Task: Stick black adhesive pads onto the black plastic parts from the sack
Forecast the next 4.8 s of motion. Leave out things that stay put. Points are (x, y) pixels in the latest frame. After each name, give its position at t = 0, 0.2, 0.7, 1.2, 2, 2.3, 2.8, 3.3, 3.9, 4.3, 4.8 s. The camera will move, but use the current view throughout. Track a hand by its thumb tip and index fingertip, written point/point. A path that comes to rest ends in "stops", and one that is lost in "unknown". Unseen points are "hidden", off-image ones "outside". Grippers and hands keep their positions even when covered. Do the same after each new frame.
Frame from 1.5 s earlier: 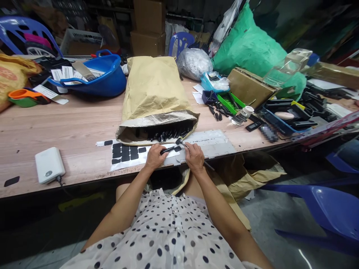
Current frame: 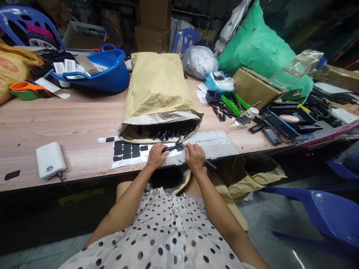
small hammer with black handle: (195, 154) (194, 154) (194, 154) (194, 153) (194, 154) (194, 154) (191, 159) (187, 162) (195, 156) stops
black plastic part: (169, 149) (169, 149) (175, 178) hidden hidden hidden hidden hidden hidden hidden hidden
left hand: (166, 151)/(168, 149) (166, 150)/(168, 150) (171, 177)/(174, 176) (166, 173)/(166, 173) (162, 150)/(161, 149) (167, 152)/(167, 150) (168, 152)/(169, 149) (168, 153)/(169, 150) (165, 151)/(167, 151) (163, 148)/(163, 156) (163, 147)/(162, 156)
right hand: (186, 147)/(185, 145) (186, 147)/(185, 145) (186, 147)/(185, 145) (186, 147)/(185, 145) (186, 148)/(185, 145) (185, 147)/(185, 145) (184, 152)/(179, 147) (179, 155)/(175, 150) (187, 148)/(185, 146) stops

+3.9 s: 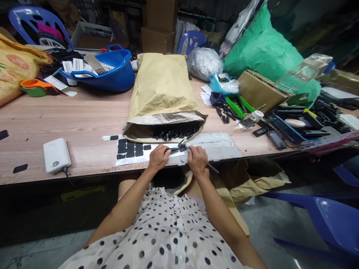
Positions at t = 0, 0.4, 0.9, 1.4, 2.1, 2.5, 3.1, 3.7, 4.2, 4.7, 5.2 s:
small hammer with black handle: (197, 157) (196, 156) (196, 157) (196, 156) (195, 156) (196, 155) (196, 155) (192, 162) (188, 164) (198, 155) (197, 154)
black plastic part: hidden hidden hidden hidden hidden (145, 137) (171, 151) stops
left hand: (168, 151)/(169, 151) (166, 148)/(165, 156) (166, 147)/(165, 156) (169, 180)/(169, 182) (152, 134)/(151, 134) (145, 138)/(145, 137) (169, 154)/(169, 151) (170, 153)/(170, 151) (170, 153)/(170, 151) (169, 149)/(169, 153) (167, 148)/(166, 156)
right hand: (189, 149)/(187, 147) (188, 150)/(187, 147) (189, 150)/(188, 147) (188, 150)/(187, 147) (188, 150)/(187, 147) (187, 149)/(187, 147) (188, 149)/(187, 147) (186, 154)/(181, 149) (181, 156)/(177, 152) (190, 147)/(188, 145) (189, 148)/(188, 145)

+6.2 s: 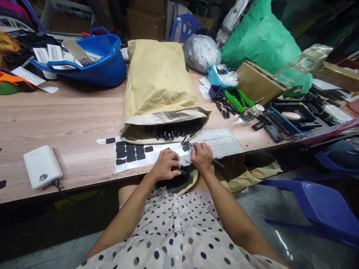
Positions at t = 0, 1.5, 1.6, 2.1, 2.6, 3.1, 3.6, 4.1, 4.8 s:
small hammer with black handle: (201, 153) (197, 150) (198, 150) (198, 150) (200, 150) (198, 161) (197, 161) (198, 158) (199, 150)
black plastic part: hidden hidden hidden (154, 130) (174, 148) (174, 149) (174, 148) (174, 148) (178, 160)
left hand: (180, 173)/(178, 171) (175, 160)/(175, 156) (168, 143)/(166, 141) (157, 131)/(156, 132) (172, 151)/(172, 150) (172, 152)/(173, 150) (171, 152)/(173, 149) (171, 152)/(172, 149) (177, 162)/(176, 162)
right hand: (193, 148)/(192, 145) (189, 146)/(188, 143) (189, 146)/(188, 143) (190, 145)/(189, 142) (191, 144)/(188, 141) (191, 154)/(186, 146) (189, 154)/(183, 147) (190, 150)/(185, 144) (191, 145)/(189, 140)

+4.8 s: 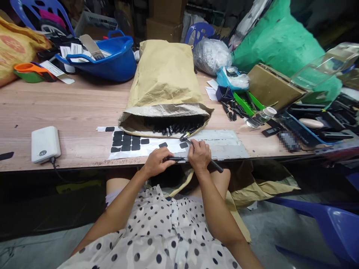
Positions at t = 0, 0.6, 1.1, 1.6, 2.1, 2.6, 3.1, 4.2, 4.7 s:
small hammer with black handle: (200, 152) (200, 152) (199, 151) (200, 153) (200, 154) (195, 160) (188, 160) (199, 154) (199, 153)
black plastic part: hidden hidden hidden (168, 144) (169, 148) (170, 146) (168, 145) (174, 176) hidden
left hand: (174, 160)/(173, 160) (168, 170)/(170, 170) (154, 128)/(154, 130) (162, 146)/(164, 144) (170, 149)/(171, 147) (170, 149)/(171, 146) (170, 149)/(171, 147) (171, 176)/(173, 173) (167, 150)/(169, 152)
right hand: (192, 145)/(190, 140) (192, 145)/(190, 140) (191, 145)/(189, 140) (192, 145)/(190, 140) (191, 145)/(189, 143) (187, 151)/(182, 144) (180, 151)/(175, 145) (189, 146)/(188, 142) (189, 146)/(188, 142)

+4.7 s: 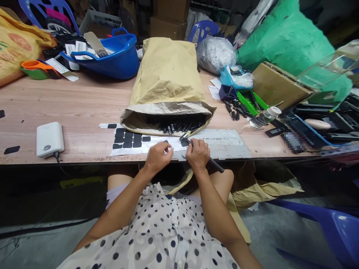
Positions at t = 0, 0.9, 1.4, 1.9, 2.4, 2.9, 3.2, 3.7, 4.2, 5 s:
small hammer with black handle: (200, 152) (200, 152) (194, 161) (192, 161) (202, 155) (201, 153) (201, 154) (201, 153) (200, 152) (198, 158)
black plastic part: hidden (171, 145) (171, 146) (171, 145) (172, 145) (174, 146) (177, 154) hidden hidden hidden
black plastic part: hidden hidden hidden hidden hidden hidden hidden hidden (156, 130) (173, 145)
left hand: (169, 149)/(170, 151) (169, 147)/(171, 145) (169, 148)/(171, 145) (169, 148)/(172, 145) (169, 148)/(172, 146) (168, 145)/(169, 149) (171, 154)/(172, 157) (171, 155)/(172, 156) (157, 131)/(155, 131) (170, 147)/(172, 145)
right hand: (191, 145)/(190, 141) (191, 144)/(189, 141) (187, 150)/(182, 143) (184, 151)/(178, 144) (193, 144)/(189, 140) (192, 145)/(190, 140) (191, 145)/(189, 140) (191, 144)/(190, 140) (191, 144)/(189, 140) (191, 147)/(186, 141)

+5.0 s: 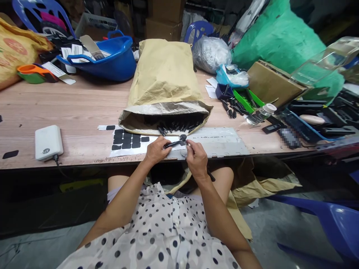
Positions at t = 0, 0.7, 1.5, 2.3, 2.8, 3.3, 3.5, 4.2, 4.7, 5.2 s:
small hammer with black handle: (197, 157) (190, 159) (200, 152) (199, 151) (198, 151) (199, 151) (197, 154) (189, 157) (199, 151) (198, 152)
black plastic part: hidden hidden hidden hidden (159, 130) (170, 142) (170, 143) (168, 144) (170, 141) (171, 142)
left hand: (170, 147)/(171, 145) (170, 147)/(172, 145) (168, 147)/(169, 148) (170, 163)/(170, 164) (160, 133)/(158, 134) (168, 145)/(169, 143) (168, 146)/(169, 143) (169, 146)/(170, 143) (168, 142)/(168, 145) (167, 143)/(165, 149)
right hand: (190, 146)/(184, 140) (181, 149)/(175, 144) (190, 143)/(188, 139) (189, 143)/(188, 138) (189, 142)/(187, 138) (190, 143)/(187, 138) (190, 144)/(185, 139) (181, 148)/(175, 143) (189, 143)/(185, 139) (187, 143)/(185, 140)

